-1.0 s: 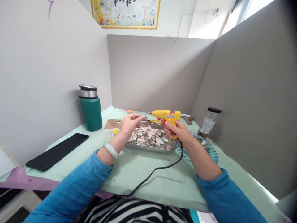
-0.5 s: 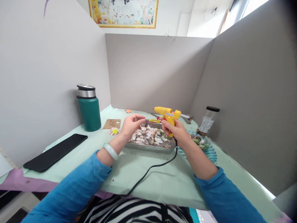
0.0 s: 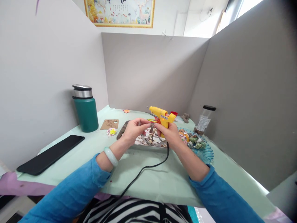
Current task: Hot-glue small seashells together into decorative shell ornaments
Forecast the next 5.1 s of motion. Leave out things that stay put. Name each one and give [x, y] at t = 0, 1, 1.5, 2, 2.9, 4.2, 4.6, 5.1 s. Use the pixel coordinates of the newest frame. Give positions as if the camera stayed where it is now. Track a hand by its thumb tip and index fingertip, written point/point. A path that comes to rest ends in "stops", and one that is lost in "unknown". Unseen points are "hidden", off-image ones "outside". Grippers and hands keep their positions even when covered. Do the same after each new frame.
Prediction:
left hand: [152, 125]/[149, 125] [152, 131]/[151, 130] [152, 131]/[151, 129] [149, 127]/[149, 126] stops

